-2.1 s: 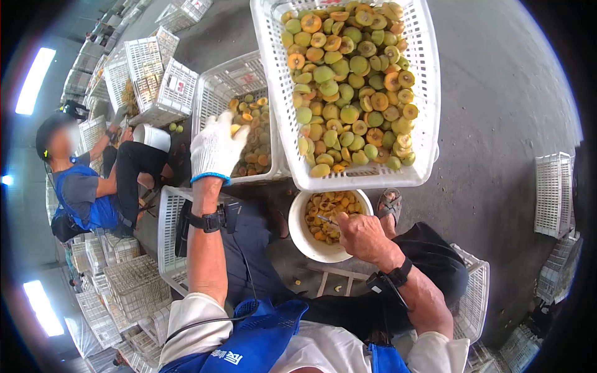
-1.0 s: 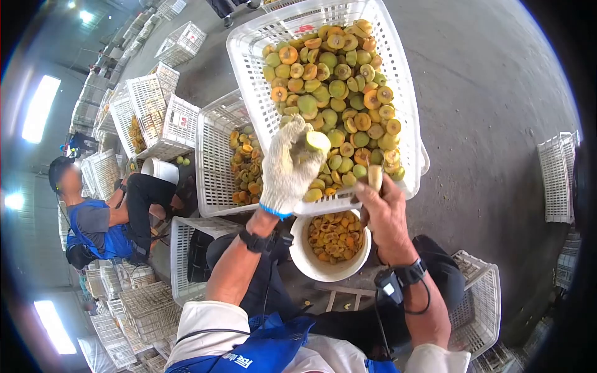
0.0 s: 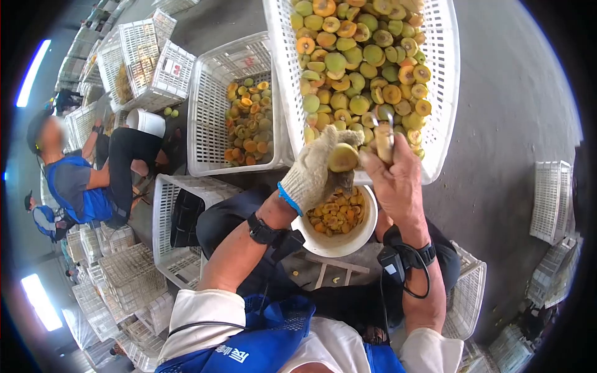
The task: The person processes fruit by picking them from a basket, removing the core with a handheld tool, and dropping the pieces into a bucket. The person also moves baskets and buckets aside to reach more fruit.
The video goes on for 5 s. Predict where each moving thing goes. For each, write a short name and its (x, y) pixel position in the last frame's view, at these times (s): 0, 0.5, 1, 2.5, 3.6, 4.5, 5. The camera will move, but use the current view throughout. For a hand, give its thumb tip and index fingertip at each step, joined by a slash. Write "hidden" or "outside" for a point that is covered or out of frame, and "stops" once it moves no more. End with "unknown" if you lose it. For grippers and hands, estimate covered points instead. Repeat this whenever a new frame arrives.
wooden-handled coring tool: (384, 142) (356, 158) (351, 165) (348, 169) (351, 186) (340, 190) (339, 203)
green fruit half: (342, 158) (341, 144) (348, 154) (345, 151) (353, 171) (344, 168) (326, 152)
left hand: (341, 136)/(360, 141) (322, 125)/(342, 123) (344, 145)/(341, 132) (330, 132)/(348, 136) (351, 157)/(356, 155) (342, 161)/(347, 157) (317, 135)/(332, 134)
right hand: (364, 158)/(379, 157) (361, 184)/(368, 172) (354, 186)/(360, 177) (358, 186)/(361, 176) (357, 202)/(361, 191) (342, 209)/(348, 195) (338, 216)/(348, 202)

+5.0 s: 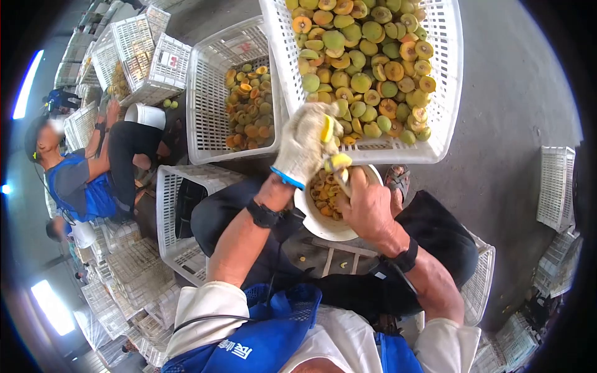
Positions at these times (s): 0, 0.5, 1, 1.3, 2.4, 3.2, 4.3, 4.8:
wooden-handled coring tool: (343, 183) (355, 214) (346, 217) (341, 220) (367, 200) (379, 121) (333, 128) (331, 141)
green fruit half: (327, 129) (263, 126) hidden hidden hidden hidden hidden hidden
green fruit half: hidden hidden hidden hidden (344, 102) (340, 124) (313, 115) (325, 125)
pale fruit core piece: (339, 162) (351, 201) (336, 203) (331, 209) hidden hidden hidden hidden
left hand: (317, 112)/(333, 110) (256, 108)/(263, 100) (269, 176)/(271, 159) (325, 216)/(329, 200) (345, 108)/(342, 95) (313, 106)/(338, 102) (284, 98)/(318, 98) (305, 106)/(321, 103)
right hand: (343, 196)/(353, 181) (362, 228)/(366, 219) (345, 227)/(356, 220) (341, 231)/(350, 221) (358, 214)/(371, 211) (357, 127)/(357, 120) (344, 158)/(345, 135) (345, 165)/(349, 147)

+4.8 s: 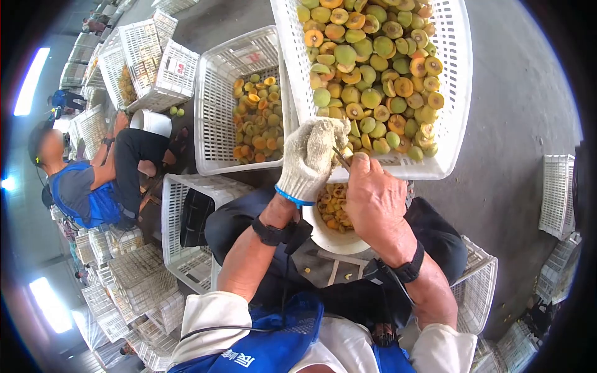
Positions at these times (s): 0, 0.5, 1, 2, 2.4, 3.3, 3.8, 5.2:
wooden-handled coring tool: (344, 160) (358, 179) (357, 172) (361, 195) (352, 227) (369, 210) (425, 179) (376, 152)
green fruit half: (340, 145) (355, 163) (358, 159) (355, 163) (303, 144) hidden hidden hidden
yellow fruit half: hidden hidden hidden hidden hidden hidden (387, 119) (332, 134)
left hand: (321, 127)/(335, 123) (357, 148)/(361, 154) (350, 140)/(355, 138) (348, 140)/(360, 145) (294, 124)/(307, 120) (382, 114)/(378, 90) (386, 135)/(382, 102) (307, 117)/(340, 117)
right hand: (357, 184)/(361, 166) (371, 201)/(375, 192) (361, 192)/(368, 185) (362, 216)/(370, 202) (367, 239)/(369, 232) (374, 223)/(380, 217) (411, 185)/(410, 180) (363, 165)/(378, 171)

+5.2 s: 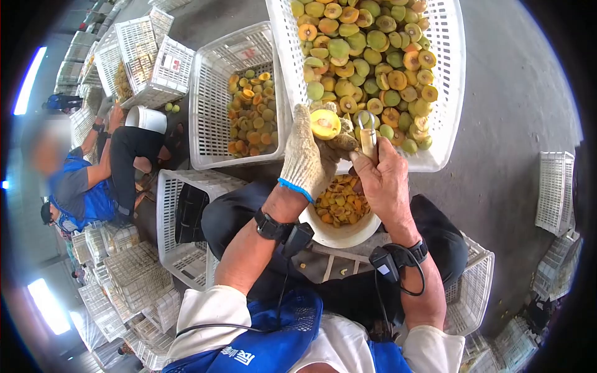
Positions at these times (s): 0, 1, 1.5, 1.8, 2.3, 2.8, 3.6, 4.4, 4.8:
wooden-handled coring tool: (368, 142) (347, 154) hidden hidden hidden hidden hidden (336, 194) (342, 198)
yellow fruit half: (325, 124) (342, 136) hidden hidden hidden hidden hidden (285, 150) (277, 145)
left hand: (299, 106)/(332, 108) (324, 119)/(343, 123) (350, 144)/(346, 146) (336, 139)/(327, 125) (316, 166)/(312, 162) (304, 151)/(303, 150) (297, 165)/(292, 166) (277, 141)/(283, 135) (256, 132)/(277, 127)
right hand: (355, 154)/(371, 161) (358, 174)/(361, 162) (364, 190)/(363, 170) (339, 181)/(340, 162) (321, 196)/(307, 170) (302, 201)/(301, 186) (326, 199)/(326, 185) (330, 204)/(336, 193) (352, 211)/(354, 200)

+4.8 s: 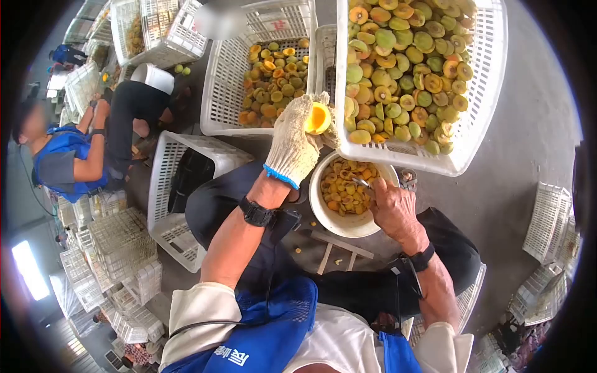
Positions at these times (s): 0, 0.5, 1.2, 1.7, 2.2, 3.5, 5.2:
wooden-handled coring tool: (367, 186) (380, 184) (438, 188) (486, 181) (458, 138) (374, 102) hidden
yellow fruit half: hidden hidden hidden (444, 122) (432, 131) (340, 87) hidden
left hand: (297, 99)/(319, 99) (291, 62)/(278, 46) (458, 129)/(457, 97) (439, 123)/(444, 106) (421, 146)/(433, 110) (315, 66)/(346, 66) (388, 121)/(391, 118)
right hand: (375, 200)/(379, 190) (377, 199)/(389, 195) (430, 195)/(438, 196) (470, 178)/(468, 175) (436, 140)/(442, 112) (375, 128)/(385, 107) (399, 158)/(396, 156)

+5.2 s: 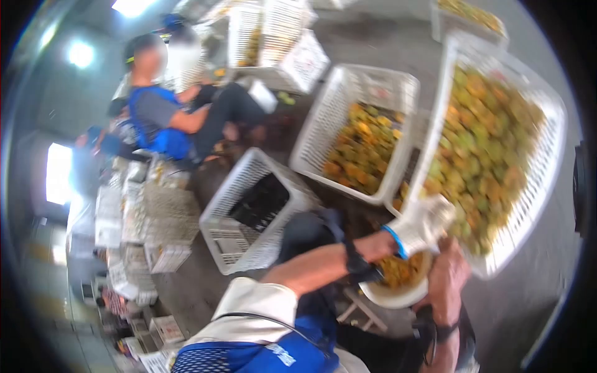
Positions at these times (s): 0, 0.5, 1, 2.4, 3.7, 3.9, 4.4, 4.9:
wooden-handled coring tool: hidden hidden (427, 257) (445, 259) (485, 224) (476, 222) (461, 211) (452, 226)
yellow fruit half: hidden hidden hidden hidden (465, 205) (458, 199) (456, 202) (450, 212)
left hand: (445, 217)/(447, 215) (439, 218)/(438, 217) (433, 231)/(438, 230) (494, 129)/(489, 116) (466, 187)/(475, 194) (456, 170)/(471, 187) (455, 181)/(462, 199) (445, 210)/(449, 203)
right hand: (442, 249)/(441, 247) (428, 254)/(433, 238) (418, 268)/(421, 248) (438, 271)/(451, 263) (471, 227)/(477, 229) (468, 232)/(477, 235) (461, 237)/(469, 224) (452, 249)/(461, 236)

